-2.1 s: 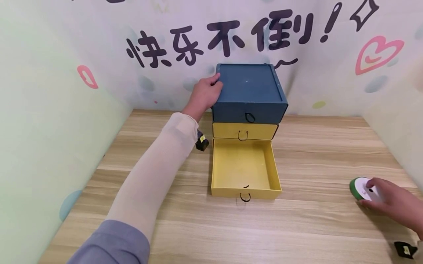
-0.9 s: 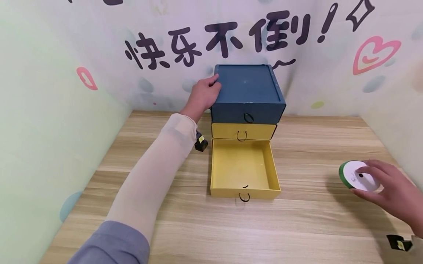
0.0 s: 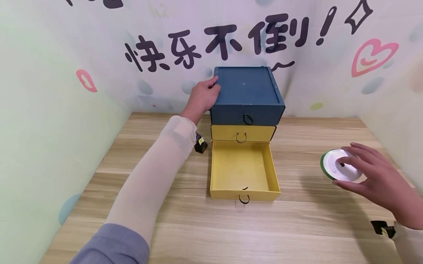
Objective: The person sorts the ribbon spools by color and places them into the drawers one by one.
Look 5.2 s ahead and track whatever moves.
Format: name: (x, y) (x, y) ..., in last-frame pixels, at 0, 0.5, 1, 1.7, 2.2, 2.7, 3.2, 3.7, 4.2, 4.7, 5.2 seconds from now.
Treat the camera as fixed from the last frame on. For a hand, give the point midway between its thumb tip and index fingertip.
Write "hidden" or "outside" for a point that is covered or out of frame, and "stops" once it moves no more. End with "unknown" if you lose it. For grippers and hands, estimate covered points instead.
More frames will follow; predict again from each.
green ribbon spool with white face: (340, 166) (325, 159) (312, 156) (292, 150) (279, 147) (269, 150) (262, 151) (255, 153) (250, 157) (249, 160) (244, 161)
right hand: (337, 174) (319, 170) (306, 168) (288, 163) (276, 162) (265, 164) (257, 165) (250, 167) (247, 170) (244, 172) (241, 172)

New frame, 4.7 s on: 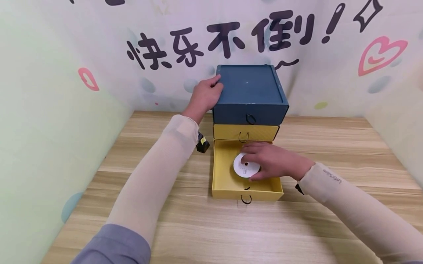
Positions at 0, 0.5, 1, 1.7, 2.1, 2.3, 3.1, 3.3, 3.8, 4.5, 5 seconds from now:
yellow drawer with black loop handle: (245, 180) (245, 180) (245, 180) (245, 180) (245, 180) (245, 180) (243, 184) (241, 181) (240, 172) (240, 160) (238, 154)
right hand: (245, 172) (242, 172) (241, 172) (242, 174) (248, 168) (250, 171) (246, 175) (246, 171) (246, 162) (246, 150) (244, 143)

